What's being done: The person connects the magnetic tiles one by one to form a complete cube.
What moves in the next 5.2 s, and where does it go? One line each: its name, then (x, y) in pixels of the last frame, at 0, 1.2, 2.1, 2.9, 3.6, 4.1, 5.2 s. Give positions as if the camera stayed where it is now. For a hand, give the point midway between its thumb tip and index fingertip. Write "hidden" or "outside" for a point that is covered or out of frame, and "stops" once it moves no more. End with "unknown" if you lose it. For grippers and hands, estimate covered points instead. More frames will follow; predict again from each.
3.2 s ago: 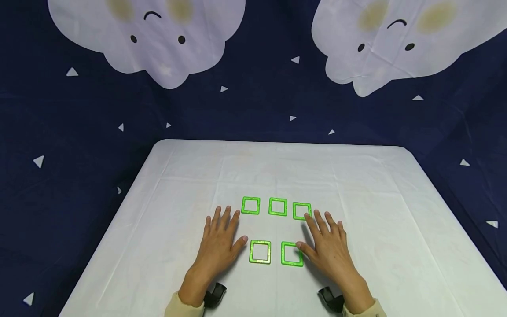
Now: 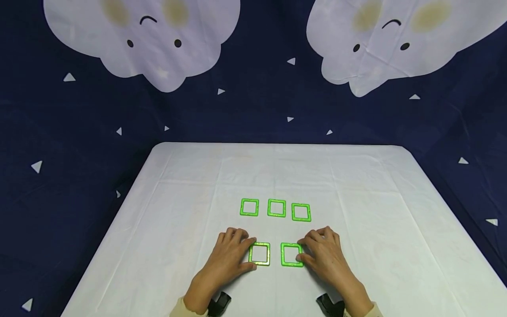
green square magnetic tile: (259, 254) (260, 253) (268, 253) (274, 254) (278, 255) stops
green square magnetic tile: (292, 254) (294, 253) (295, 239) (287, 231) (282, 233) (280, 236) (278, 238)
left hand: (257, 253) (252, 253) (260, 254) (266, 253) (271, 255) (270, 255) (268, 249)
right hand: (298, 252) (301, 247) (304, 239) (296, 232) (290, 234) (287, 236) (286, 238)

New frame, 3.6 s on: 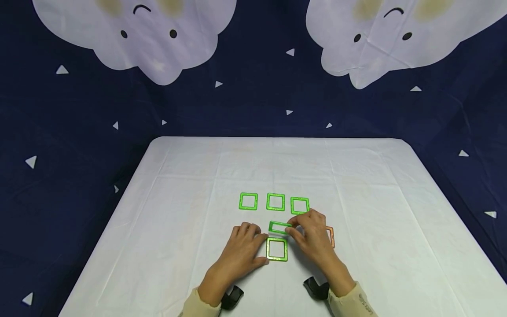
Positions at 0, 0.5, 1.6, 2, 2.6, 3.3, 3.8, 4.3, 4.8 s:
green square magnetic tile: (280, 228) (278, 231) (277, 233) (277, 234) (277, 233) (276, 234) (273, 234) stops
left hand: (270, 249) (269, 249) (267, 243) (267, 235) (275, 231) (271, 232) (268, 233) (267, 235) (264, 236)
right hand: (289, 229) (286, 231) (285, 233) (284, 232) (284, 231) (286, 228) (300, 216) (306, 203) (306, 201)

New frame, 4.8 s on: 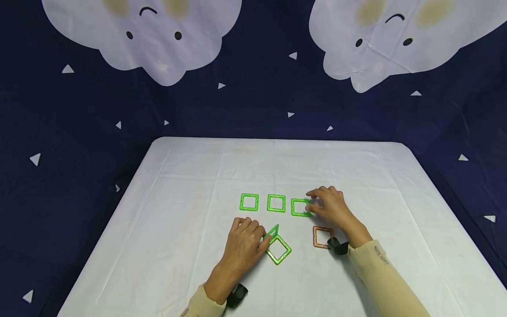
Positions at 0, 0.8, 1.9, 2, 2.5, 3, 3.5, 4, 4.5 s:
green square magnetic tile: (301, 208) (301, 208) (302, 208) (302, 208) (302, 209) (301, 207) (299, 209) (297, 220) (293, 230)
right hand: (307, 202) (308, 204) (311, 204) (311, 204) (310, 205) (311, 205) (309, 212) (306, 224) (303, 234)

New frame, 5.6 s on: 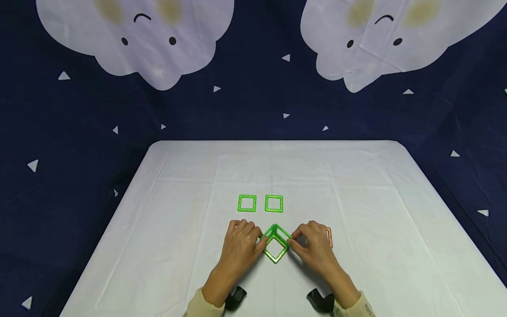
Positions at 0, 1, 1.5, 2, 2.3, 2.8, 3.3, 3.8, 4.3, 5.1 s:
green square magnetic tile: (268, 236) (269, 242) (269, 241) (271, 244) (272, 245) (272, 247) stops
green square magnetic tile: (283, 236) (280, 233) (279, 232) (278, 229) (277, 228) (274, 229) (271, 230) stops
left hand: (264, 238) (268, 227) (272, 227) (274, 229) (275, 230) (273, 232) stops
right hand: (291, 242) (290, 233) (288, 230) (286, 226) (285, 224) (281, 223) (285, 203) (281, 200) stops

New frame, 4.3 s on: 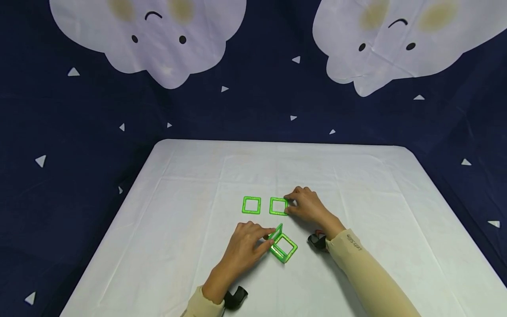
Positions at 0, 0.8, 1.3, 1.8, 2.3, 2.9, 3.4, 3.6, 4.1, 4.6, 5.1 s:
green square magnetic tile: (279, 206) (280, 205) (280, 205) (280, 206) (281, 205) (284, 204) (288, 203) (290, 205) (293, 211) (294, 222) (294, 229)
right hand: (285, 205) (286, 203) (288, 204) (287, 206) (287, 209) (290, 207) (294, 207) (296, 209) (300, 216) (301, 226) (301, 234)

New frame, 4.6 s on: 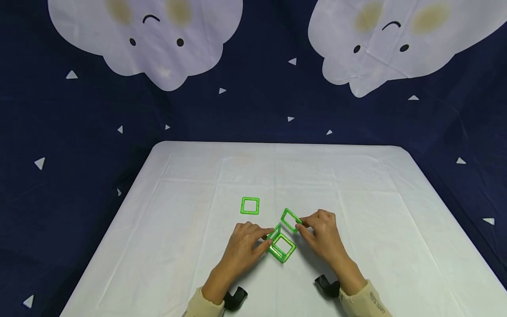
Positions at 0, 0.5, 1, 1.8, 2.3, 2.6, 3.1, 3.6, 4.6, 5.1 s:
green square magnetic tile: (292, 221) (292, 228) (292, 231) (289, 232) (288, 233) (289, 232) (288, 231) (285, 229) (283, 228) (281, 229)
right hand: (299, 226) (299, 233) (299, 235) (296, 235) (296, 235) (296, 234) (297, 232) (293, 230) (296, 223) (290, 209)

